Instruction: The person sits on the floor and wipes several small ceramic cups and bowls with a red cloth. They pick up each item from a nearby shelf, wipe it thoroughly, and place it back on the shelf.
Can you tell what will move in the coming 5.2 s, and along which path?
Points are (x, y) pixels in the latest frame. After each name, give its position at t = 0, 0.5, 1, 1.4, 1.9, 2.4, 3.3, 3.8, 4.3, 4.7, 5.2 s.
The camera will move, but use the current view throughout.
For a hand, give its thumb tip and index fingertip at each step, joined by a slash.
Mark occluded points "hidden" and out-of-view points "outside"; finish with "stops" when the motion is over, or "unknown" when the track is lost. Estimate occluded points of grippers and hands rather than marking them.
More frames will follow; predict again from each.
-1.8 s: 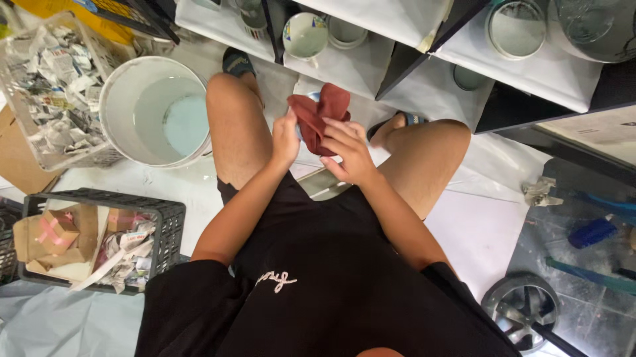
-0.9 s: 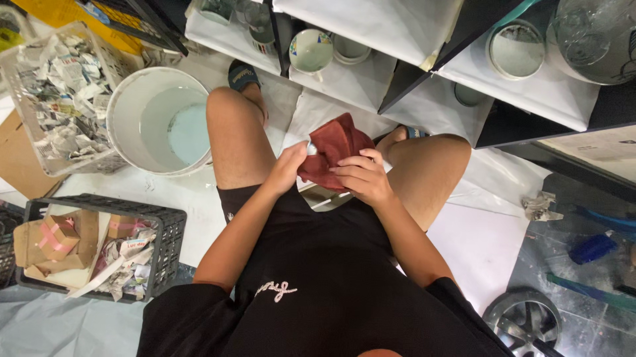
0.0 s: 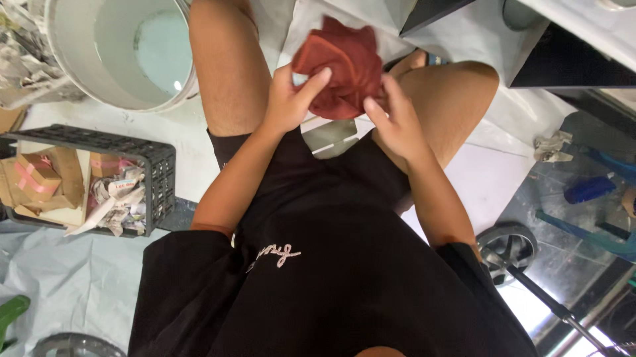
red cloth: (340, 69) (356, 71) (417, 52) (331, 74) (307, 82) (317, 76) (329, 52) (339, 69) (318, 56) (350, 68) (347, 77)
white bowl with blue rim: (316, 79) (302, 47) (333, 78) (327, 65) (317, 45) (321, 54) (311, 73) (315, 74) (297, 68) (330, 72) (368, 87)
left hand: (322, 73)/(323, 62) (303, 58)/(312, 51) (308, 66)/(327, 73) (343, 90)/(348, 78) (321, 60)/(341, 38) (319, 75)/(330, 52) (310, 65)/(331, 63) (318, 66)/(326, 66) (299, 64)/(308, 45) (324, 79)/(326, 60) (312, 56)/(320, 66)
right hand: (368, 97)/(369, 77) (400, 76)/(393, 64) (374, 93)/(373, 81) (314, 125)/(326, 71) (331, 107)/(338, 63) (309, 121)/(316, 73) (312, 120)/(314, 84) (363, 69)/(374, 57) (399, 56)/(402, 42) (358, 76)/(352, 66) (389, 67)/(378, 58)

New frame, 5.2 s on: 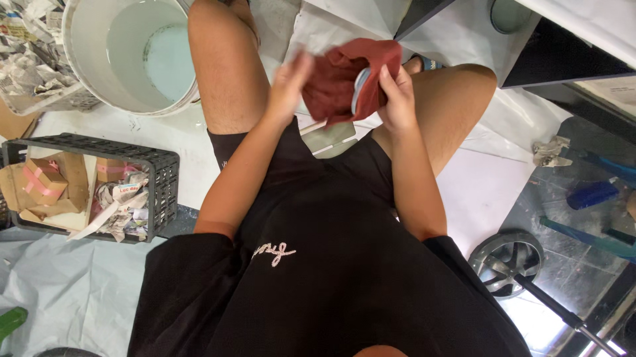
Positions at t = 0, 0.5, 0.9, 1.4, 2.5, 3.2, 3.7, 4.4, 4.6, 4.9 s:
red cloth: (343, 79) (344, 64) (344, 69) (354, 67) (334, 67) (334, 75) (337, 90) (340, 94) (337, 87) (340, 72)
white bowl with blue rim: (364, 89) (344, 86) (327, 83) hidden hidden (324, 67) (330, 62) (330, 76) (329, 63) (327, 69)
left hand: (309, 60)/(317, 70) (328, 77)/(332, 82) (319, 70)/(327, 68) (324, 84)/(335, 79) (330, 77)/(322, 57) (320, 74)/(315, 54) (322, 71)/(319, 80) (331, 90)/(326, 83) (320, 71)/(318, 73) (320, 75)/(318, 54)
right hand: (383, 69)/(373, 60) (354, 75)/(357, 57) (355, 73)/(356, 63) (365, 70)/(373, 66) (346, 84)/(343, 64) (350, 79)/(351, 60) (359, 67)/(365, 63) (355, 75)/(369, 84) (357, 74)/(357, 69) (344, 80)/(357, 74)

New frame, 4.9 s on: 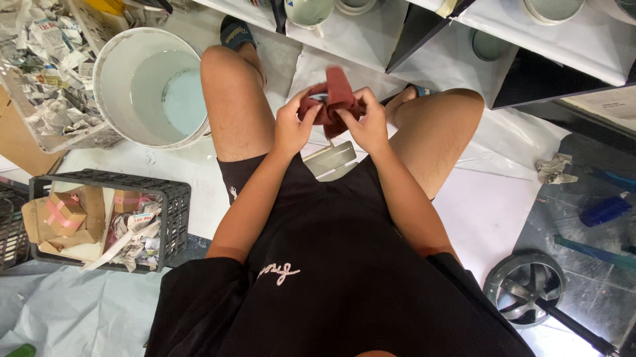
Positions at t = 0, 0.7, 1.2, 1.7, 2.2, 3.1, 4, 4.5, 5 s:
red cloth: (334, 102) (332, 97) (335, 109) (332, 100) (338, 113) (343, 112) (344, 105) (330, 117) (345, 107)
white bowl with blue rim: (322, 100) (321, 98) (326, 95) (323, 97) (326, 100) (326, 110) (327, 107) (331, 95) (332, 91)
left hand: (316, 105)/(314, 88) (315, 103)/(311, 90) (323, 107)/(317, 107) (316, 106)/(313, 98) (326, 112)/(320, 105) (327, 125)/(327, 110) (326, 117)/(326, 109) (314, 101)/(316, 103) (314, 103)/(320, 102)
right hand: (338, 109)/(350, 103) (340, 111)/(346, 91) (342, 109)/(346, 110) (338, 108)/(342, 102) (347, 105)/(349, 108) (342, 111)/(345, 103) (338, 112)/(342, 99) (344, 111)/(347, 94) (354, 103)/(354, 94)

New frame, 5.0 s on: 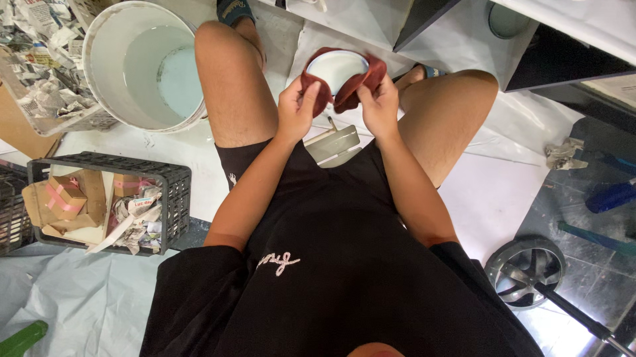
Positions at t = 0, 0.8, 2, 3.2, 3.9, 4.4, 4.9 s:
red cloth: (350, 89) (384, 101) (486, 131) (387, 114) (357, 107) (348, 125) (276, 171)
white bowl with blue rim: (336, 72) (366, 90) hidden hidden hidden (512, 32) (512, 32)
white cup with colorful pattern: outside outside outside outside outside (306, 34) (125, 96)
left hand: (316, 85)/(323, 84) (341, 105)/(327, 111) (449, 52)/(447, 60) (337, 20)/(321, 29) (309, 9)/(317, 29) (281, 40)/(292, 47) (127, 107)/(97, 99)
right hand: (359, 85)/(359, 75) (397, 84)/(393, 82) (510, 90)/(499, 85) (345, 102)/(347, 102) (326, 106)/(327, 101) (303, 125)/(311, 114) (240, 198)/(247, 181)

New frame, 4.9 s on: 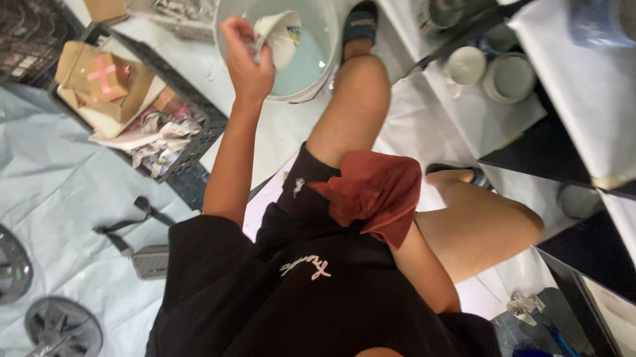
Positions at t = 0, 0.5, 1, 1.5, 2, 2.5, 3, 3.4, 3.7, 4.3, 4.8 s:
red cloth: (375, 192) (379, 190) (535, 156) (434, 137) (449, 151) (452, 155) (451, 141) (440, 156) (448, 150) (446, 153) (458, 148)
white cup with colorful pattern: (277, 39) (273, 39) (439, 128) (443, 132) (448, 135) hidden hidden hidden hidden hidden hidden
left hand: (268, 46)/(253, 25) (262, 47)/(249, 22) (411, 109)/(425, 104) (432, 158)/(432, 137) (451, 167)/(460, 150) (465, 170)/(480, 139) (440, 137)/(463, 120) (442, 139)/(455, 127) (436, 142)/(447, 137) (443, 141)/(445, 134) (439, 151)/(456, 138)
right hand: (329, 195)/(341, 183) (335, 193)/(348, 170) (423, 175)/(472, 135) (436, 176)/(439, 156) (457, 160)/(459, 149) (464, 168)/(473, 161) (456, 159)/(476, 141) (443, 157)/(446, 155) (455, 160)/(463, 149) (454, 157)/(458, 156) (458, 161)/(474, 144)

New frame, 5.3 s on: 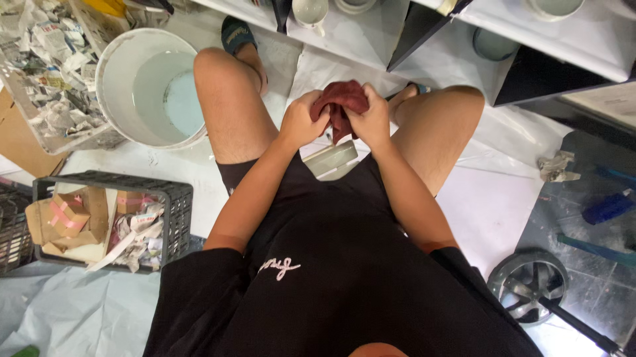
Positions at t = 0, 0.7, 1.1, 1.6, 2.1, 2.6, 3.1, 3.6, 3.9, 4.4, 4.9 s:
red cloth: (341, 105) (334, 107) (335, 109) (337, 116) (332, 102) (337, 102) (336, 110) (333, 104) (336, 106) (358, 98) (344, 110)
left hand: (327, 111)/(326, 99) (318, 116)/(325, 94) (326, 121)/(324, 117) (329, 113)/(324, 113) (320, 107)/(319, 100) (325, 108)/(321, 102) (325, 109)/(320, 113) (325, 115)/(322, 96) (329, 112)/(323, 110) (324, 107)/(311, 87) (334, 122)/(334, 115)
right hand: (344, 104)/(354, 100) (346, 119)/(343, 96) (346, 115)/(346, 96) (342, 109)/(352, 107) (346, 116)/(351, 90) (348, 108)/(350, 88) (345, 100)/(351, 100) (342, 113)/(344, 98) (344, 107)/(351, 100) (370, 98)/(377, 89) (359, 118)/(364, 96)

